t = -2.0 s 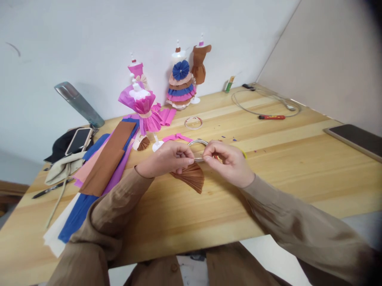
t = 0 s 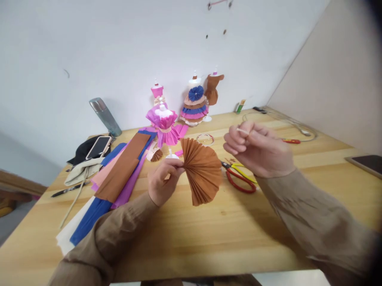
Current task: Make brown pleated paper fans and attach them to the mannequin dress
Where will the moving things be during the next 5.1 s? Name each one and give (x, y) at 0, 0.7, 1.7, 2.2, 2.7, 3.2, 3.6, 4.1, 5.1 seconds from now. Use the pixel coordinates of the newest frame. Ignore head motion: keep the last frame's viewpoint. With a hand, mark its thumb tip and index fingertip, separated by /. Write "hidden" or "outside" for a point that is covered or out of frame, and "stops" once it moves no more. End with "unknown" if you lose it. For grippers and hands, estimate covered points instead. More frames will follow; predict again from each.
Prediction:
brown pleated paper fan: (202, 170) (166, 137) (168, 137) (167, 142) (201, 148) (199, 145) (198, 145) (201, 149) (198, 149)
short strip of white tape: (243, 131) (185, 161) (187, 162) (184, 163) hidden hidden hidden (212, 89) (205, 101)
left hand: (181, 169)/(176, 180) (184, 154)/(182, 162) (182, 158)/(180, 158) (184, 154)/(178, 168) (175, 155)/(176, 165) (178, 154)/(177, 163) (178, 152)/(177, 163) (180, 155)/(181, 164) (178, 151)/(184, 144)
right hand: (245, 135)/(246, 139) (196, 158)/(200, 166) (204, 165)/(208, 167) (189, 166)/(203, 168) (242, 111)/(231, 97) (205, 129)/(216, 90) (210, 131)/(217, 100) (204, 128)/(206, 101) (205, 129)/(203, 112)

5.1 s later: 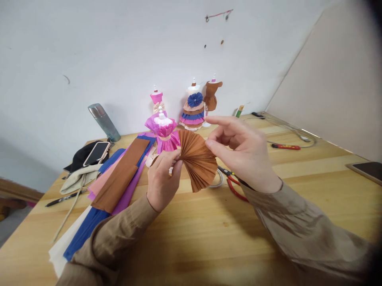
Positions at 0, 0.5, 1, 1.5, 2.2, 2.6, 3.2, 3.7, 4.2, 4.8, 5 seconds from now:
brown pleated paper fan: (198, 160) (201, 162) (197, 163) (201, 164) (197, 163) (194, 159) (192, 156) (183, 161) (183, 175) (190, 187) (186, 187)
short strip of white tape: (205, 111) (205, 113) (201, 116) (204, 116) (205, 117) (203, 115) (201, 112) (206, 108) (213, 103) (188, 131) (176, 143)
left hand: (177, 161)/(184, 153) (179, 162)/(187, 162) (178, 161)/(184, 161) (179, 163)/(186, 161) (176, 160)/(184, 157) (172, 161)/(182, 153) (172, 158)/(178, 152) (184, 175)/(183, 172) (188, 197)/(190, 192) (188, 205)/(186, 203) (182, 204)/(181, 203)
right hand: (205, 139)/(203, 123) (210, 141)/(204, 124) (212, 161)/(199, 127) (209, 150)/(200, 126) (216, 151)/(200, 127) (213, 148)/(212, 109) (202, 150)/(196, 120) (215, 137)/(214, 107) (211, 146)/(208, 112) (201, 169)/(183, 142) (194, 176)/(173, 154)

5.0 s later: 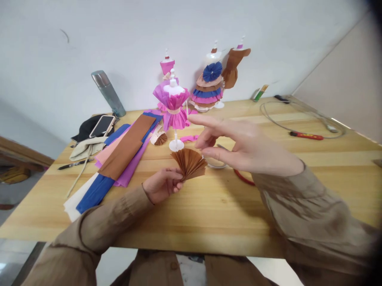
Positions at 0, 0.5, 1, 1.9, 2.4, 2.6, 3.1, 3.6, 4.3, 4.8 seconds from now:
brown pleated paper fan: (190, 163) (172, 162) (175, 165) (172, 173) (172, 172) (176, 169) (178, 169) (176, 175) stops
short strip of white tape: (187, 110) (166, 138) (168, 142) (172, 151) (184, 161) (183, 156) (180, 143) (176, 128) (169, 156) (166, 169)
left hand: (185, 178)/(183, 177) (170, 179)/(171, 177) (171, 183)/(172, 183) (173, 187)/(176, 186) (172, 186)/(174, 185) (171, 187)/(174, 185) (172, 187)/(170, 184) (175, 188)/(174, 187) (174, 183)/(175, 180) (178, 180)/(179, 180)
right hand: (203, 148)/(183, 121) (189, 158)/(167, 130) (191, 156)/(171, 129) (188, 173)/(158, 167) (194, 168)/(163, 172) (199, 160)/(178, 159) (199, 166)/(185, 145) (187, 182)/(172, 134) (181, 181)/(160, 176) (180, 176)/(155, 179)

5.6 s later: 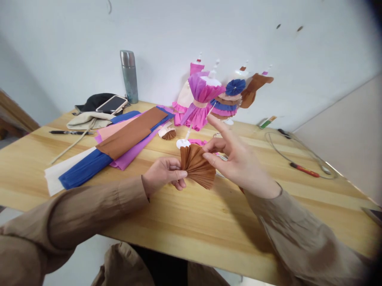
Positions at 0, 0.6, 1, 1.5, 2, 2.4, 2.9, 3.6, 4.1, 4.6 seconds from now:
brown pleated paper fan: (198, 165) (198, 170) (198, 173) (198, 175) (200, 179) (201, 177) (199, 173) (195, 161) (193, 167) (189, 159)
left hand: (193, 175)/(185, 176) (195, 178)/(185, 177) (196, 181)/(186, 179) (196, 181)/(188, 179) (195, 185)/(188, 184) (197, 186)/(188, 184) (194, 178)/(189, 175) (192, 172)/(186, 171) (195, 171)/(192, 170) (190, 163)/(190, 163)
right hand: (203, 152)/(204, 116) (201, 156)/(199, 123) (206, 150)/(201, 125) (202, 159)/(195, 128) (203, 167)/(192, 139) (196, 158)/(189, 144) (204, 157)/(191, 141) (199, 167)/(191, 133) unknown

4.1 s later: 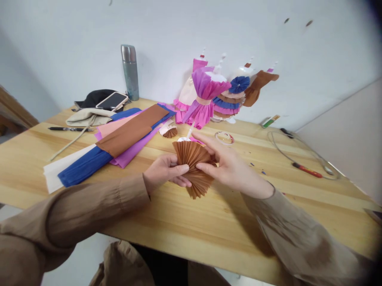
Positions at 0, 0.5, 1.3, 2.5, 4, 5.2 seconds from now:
brown pleated paper fan: (195, 165) (191, 157) (189, 157) (179, 148) (177, 157) (178, 166)
left hand: (197, 170)/(193, 169) (192, 161)/(192, 162) (192, 163)/(191, 163) (184, 156)/(187, 156) (188, 163)/(180, 163) (188, 181)/(184, 182)

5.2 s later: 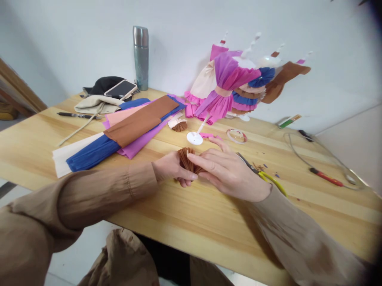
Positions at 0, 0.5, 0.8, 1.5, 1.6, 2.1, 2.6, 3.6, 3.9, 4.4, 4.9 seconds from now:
brown pleated paper fan: (189, 160) (196, 160) (195, 161) (195, 164) (196, 165) (208, 173) (209, 173) (197, 151) (198, 152) (200, 151) (199, 87)
left hand: (198, 177)/(194, 177) (200, 177)/(201, 169) (198, 176)/(197, 171) (196, 178)/(195, 174) (195, 181)/(195, 177) (208, 186)/(203, 176) (209, 183)/(206, 175) (205, 169)/(202, 153) (206, 170)/(202, 156) (206, 165)/(201, 150) (205, 106)/(196, 104)
right hand: (201, 168)/(187, 154) (204, 162)/(204, 129) (204, 161)/(198, 135) (199, 165)/(196, 136) (198, 166)/(195, 137) (204, 158)/(199, 136) (207, 154)/(203, 132) (207, 155)/(210, 125) (207, 155)/(210, 125) (220, 144)/(231, 114) (254, 123)/(277, 94)

